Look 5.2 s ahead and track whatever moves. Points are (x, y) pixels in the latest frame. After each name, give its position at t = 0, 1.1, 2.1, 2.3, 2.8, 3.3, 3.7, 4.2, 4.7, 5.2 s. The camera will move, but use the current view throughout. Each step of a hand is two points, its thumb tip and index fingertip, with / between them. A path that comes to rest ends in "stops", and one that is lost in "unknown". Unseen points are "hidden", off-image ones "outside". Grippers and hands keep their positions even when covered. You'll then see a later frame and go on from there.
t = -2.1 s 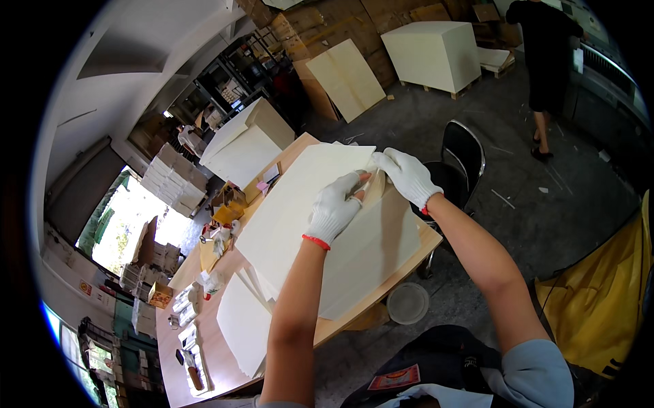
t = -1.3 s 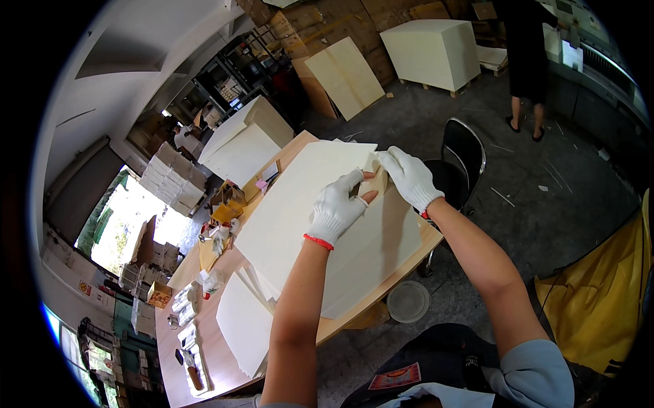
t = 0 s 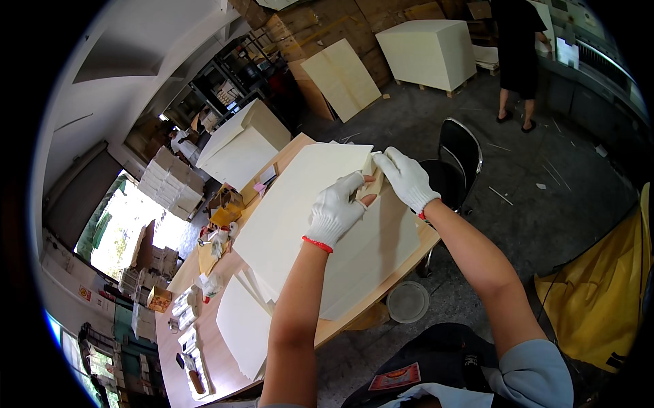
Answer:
bunch of cream paper sheets: (298, 210) (298, 209) (299, 206) (298, 208) (297, 206) (298, 206) (299, 206) (295, 209) (286, 215) (304, 272)
left hand: (368, 194)/(369, 180) (366, 190)/(363, 171) (362, 186)/(368, 178) (368, 192)/(368, 179) (361, 187)/(365, 176) (366, 192)/(367, 177) (370, 196)/(369, 180) (366, 191)/(371, 172) (346, 277)/(345, 267) (305, 314)/(319, 299)
right hand: (379, 155)/(386, 164) (380, 159)/(387, 165) (375, 160)/(379, 163) (378, 156)/(382, 165) (378, 160)/(383, 163) (379, 158)/(384, 163) (380, 158)/(386, 162) (382, 153)/(392, 158) (333, 203)/(331, 206) (407, 238)/(396, 233)

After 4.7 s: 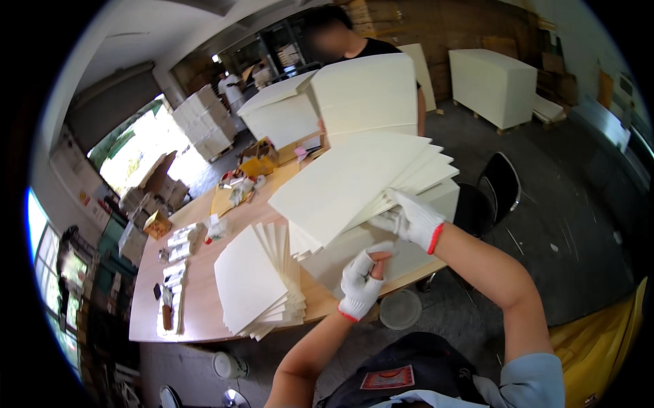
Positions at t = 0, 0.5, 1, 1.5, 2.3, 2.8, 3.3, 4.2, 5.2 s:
bunch of cream paper sheets: (345, 182) (359, 238) (212, 244) (242, 277) stops
bunch of cream paper sheets: hidden hidden (364, 196) (364, 196) (364, 196) (353, 187) stops
left hand: (382, 259)/(384, 250) (331, 283)/(345, 273) (239, 310)/(230, 300) (254, 309)/(255, 307) (328, 327)/(331, 317) (415, 187)/(416, 182) (416, 189)/(419, 180) (419, 184)/(426, 170) (422, 188)/(425, 176)
right hand: (390, 187)/(385, 190) (456, 239)/(444, 232) (272, 276)/(270, 270) (272, 283)/(275, 285) (430, 252)/(429, 260) (441, 183)/(455, 191) (431, 158)/(443, 173) (442, 159)/(443, 168) (442, 160)/(442, 165)

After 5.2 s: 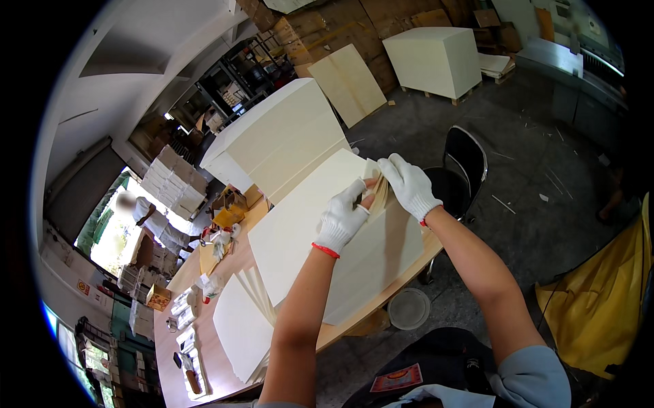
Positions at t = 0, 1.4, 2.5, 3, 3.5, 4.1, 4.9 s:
right hand: (382, 164)/(387, 167) (390, 187)/(407, 183) (388, 166)/(395, 176) (390, 166)/(394, 174) (390, 166)/(395, 174) (389, 168)/(398, 176) (389, 184)/(402, 179)

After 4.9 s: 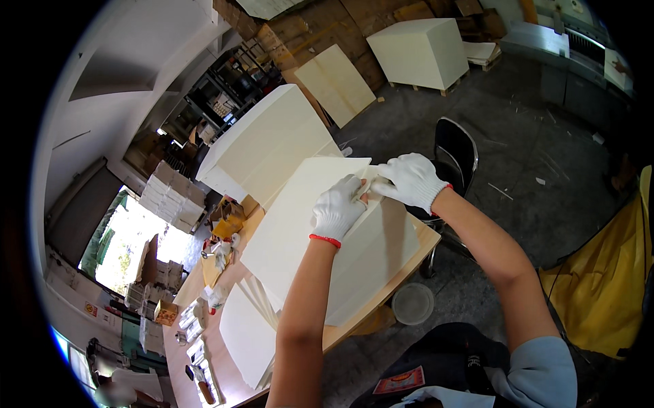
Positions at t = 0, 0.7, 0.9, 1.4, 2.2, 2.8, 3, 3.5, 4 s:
left hand: (362, 195)/(361, 182) (362, 201)/(360, 185) (357, 199)/(360, 184) (359, 198)/(361, 184) (370, 206)/(368, 188) (367, 210)/(371, 188) (363, 208)/(365, 188) (362, 196)/(362, 187) (365, 202)/(364, 187)
right hand: (376, 182)/(389, 177) (375, 165)/(382, 176) (374, 168)/(381, 174) (374, 169)/(380, 175) (377, 168)/(385, 176) (381, 166)/(386, 171) (383, 187)/(398, 186) (370, 172)/(379, 175) (375, 167)/(381, 177)

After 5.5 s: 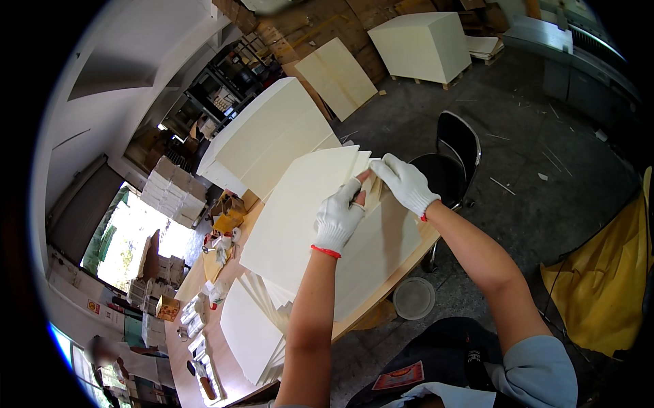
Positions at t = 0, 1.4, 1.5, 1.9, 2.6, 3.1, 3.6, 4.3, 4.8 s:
bunch of cream paper sheets: (295, 213) (329, 224) (339, 232) (295, 273) (249, 328) stops
left hand: (364, 195)/(366, 182) (295, 307)/(316, 287) (291, 302)/(315, 285) (294, 347)/(294, 334) (267, 356)/(265, 354) (274, 374)/(274, 368) (351, 379)/(352, 371) (346, 346)/(350, 344) (413, 332)/(418, 320)
right hand: (376, 163)/(384, 171) (403, 196)/(397, 195) (429, 195)/(421, 195) (355, 212)/(349, 206) (271, 329)/(276, 332) (298, 342)/(298, 345) (256, 325)/(257, 332) (452, 310)/(456, 303) (446, 291)/(442, 285)

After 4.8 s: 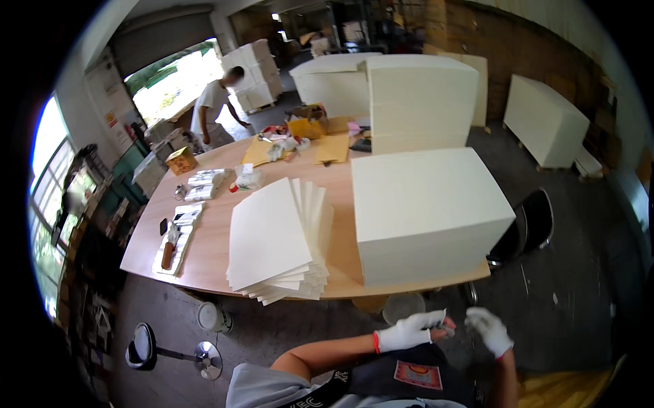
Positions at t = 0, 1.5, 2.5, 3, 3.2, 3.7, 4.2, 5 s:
left hand: (444, 336)/(451, 328) (472, 203)/(470, 198) (476, 206)/(486, 191) (475, 209)/(483, 196) (479, 197)/(489, 188) (480, 204)/(485, 194) (478, 216)/(478, 199) (469, 207)/(478, 193)
right hand: (471, 321)/(468, 314) (493, 196)/(504, 198) (504, 185)/(499, 193) (506, 187)/(501, 190) (503, 187)/(500, 190) (503, 187)/(499, 192) (503, 187)/(500, 193) (492, 212)/(499, 211)

